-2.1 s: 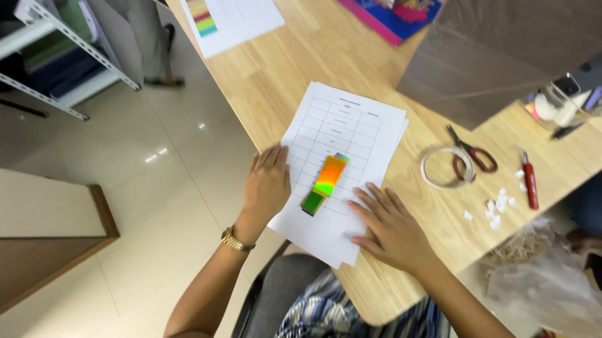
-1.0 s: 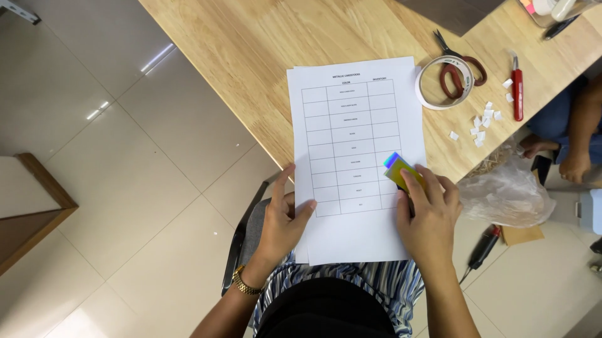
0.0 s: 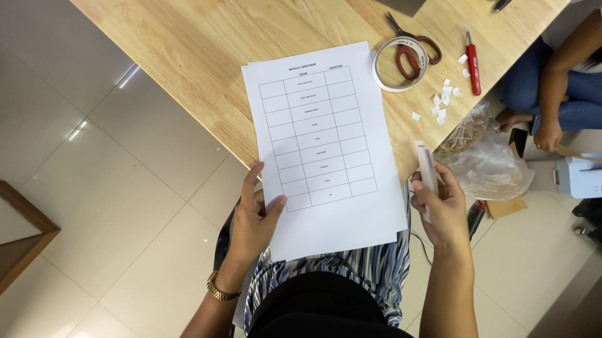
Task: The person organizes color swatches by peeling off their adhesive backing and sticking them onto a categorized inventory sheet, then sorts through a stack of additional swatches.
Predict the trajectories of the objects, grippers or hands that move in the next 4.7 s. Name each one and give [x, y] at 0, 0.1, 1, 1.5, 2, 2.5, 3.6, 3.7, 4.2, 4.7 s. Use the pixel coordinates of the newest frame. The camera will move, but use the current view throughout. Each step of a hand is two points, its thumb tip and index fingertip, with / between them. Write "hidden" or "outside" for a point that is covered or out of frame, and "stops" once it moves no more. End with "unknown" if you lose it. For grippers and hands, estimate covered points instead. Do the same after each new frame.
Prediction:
printed inventory sheets: [322, 150] [320, 149] [327, 145] [327, 145] [327, 145] [324, 140] [300, 129] stops
stack of metallic swatches: [426, 177] [436, 179] [372, 216] [382, 200] [399, 193] [350, 159] [337, 154] [339, 151] [349, 141] [323, 129]
white-backed swatch strip: hidden hidden hidden hidden [406, 197] [357, 163] [403, 166] [397, 163] [392, 170] [386, 177]
white-backed swatch strip: hidden hidden hidden hidden hidden hidden [349, 159] [350, 157] [378, 160] [379, 146]
white-backed swatch strip: hidden hidden hidden hidden hidden hidden hidden hidden [365, 145] [338, 136]
left hand: [278, 202]/[257, 168] [278, 202]/[257, 169] [384, 209]/[398, 217] [397, 198]/[405, 209] [400, 196]/[407, 209] [352, 166]/[358, 168] [331, 158]/[348, 166] [337, 160]/[353, 166] [350, 155]/[360, 163] [326, 141]/[337, 142]
right hand: [415, 183]/[425, 161] [432, 183]/[433, 167] [399, 217]/[392, 207] [430, 203]/[416, 182] [393, 191]/[413, 178] [372, 192]/[378, 176] [410, 158]/[436, 138] [402, 157]/[424, 138] [397, 151]/[413, 138] [393, 137]/[398, 120]

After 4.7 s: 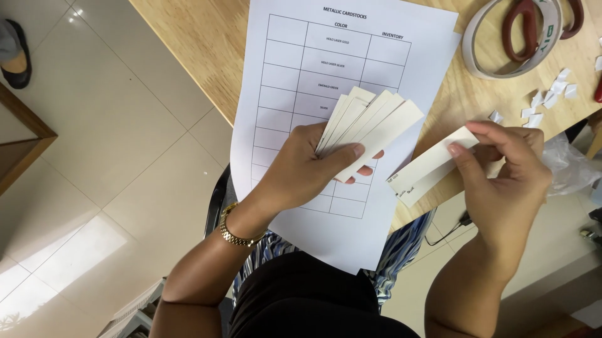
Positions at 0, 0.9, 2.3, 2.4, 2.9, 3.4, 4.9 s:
stack of metallic swatches: [362, 130] [374, 133] [421, 176] [419, 181] [425, 196] [434, 205] [425, 210]
white-backed swatch strip: [380, 140] [465, 160] hidden hidden hidden hidden hidden
left hand: [362, 147]/[376, 145] [373, 147]/[386, 139] [409, 176]/[416, 179] [409, 169]/[407, 185] [422, 176]/[424, 178] [424, 175]/[418, 202] [403, 181]/[416, 160]
right hand: [452, 143]/[470, 123] [497, 149]/[528, 138] [485, 168]/[493, 140] [441, 174]/[469, 138] [438, 169]/[458, 147] [457, 185]/[483, 164] [453, 204]/[518, 190]

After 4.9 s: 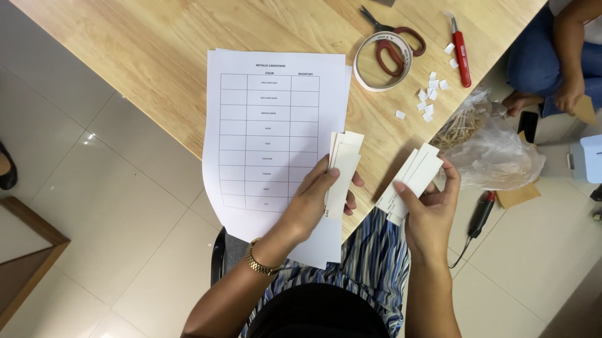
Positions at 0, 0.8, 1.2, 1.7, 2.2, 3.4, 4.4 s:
stack of metallic swatches: [342, 174] [362, 184] [334, 183] [372, 137] [367, 137] [376, 157] [376, 157]
gold holographic swatch: hidden hidden hidden [375, 139] [366, 140] [386, 170] [443, 193]
silver holographic swatch: hidden hidden hidden hidden hidden [403, 163] [375, 151]
left hand: [336, 167]/[350, 156] [371, 190]/[373, 181] [342, 177]/[354, 182] [318, 189]/[307, 146] [328, 179]/[300, 138] [378, 141]/[398, 131] [353, 142]/[357, 147]
right hand: [397, 186]/[441, 161] [376, 209]/[394, 181] [351, 213]/[353, 190] [386, 162]/[384, 153] [371, 157]/[384, 145] [409, 186]/[395, 187] [462, 192]/[449, 199]

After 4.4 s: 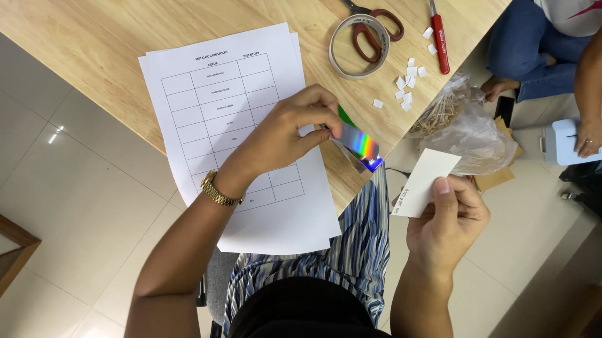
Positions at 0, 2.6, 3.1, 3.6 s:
gold holographic swatch: [425, 183] [172, 96] [169, 94] [235, 11]
silver holographic swatch: [356, 141] [336, 138] stops
red-handled scissors: [371, 23] hidden hidden [433, 9]
roll of tape: [358, 46] [358, 46] [343, 24] [330, 4]
left hand: [332, 132]/[337, 138] [160, 113]/[164, 95] [165, 107]/[150, 84] [236, 49]/[230, 7]

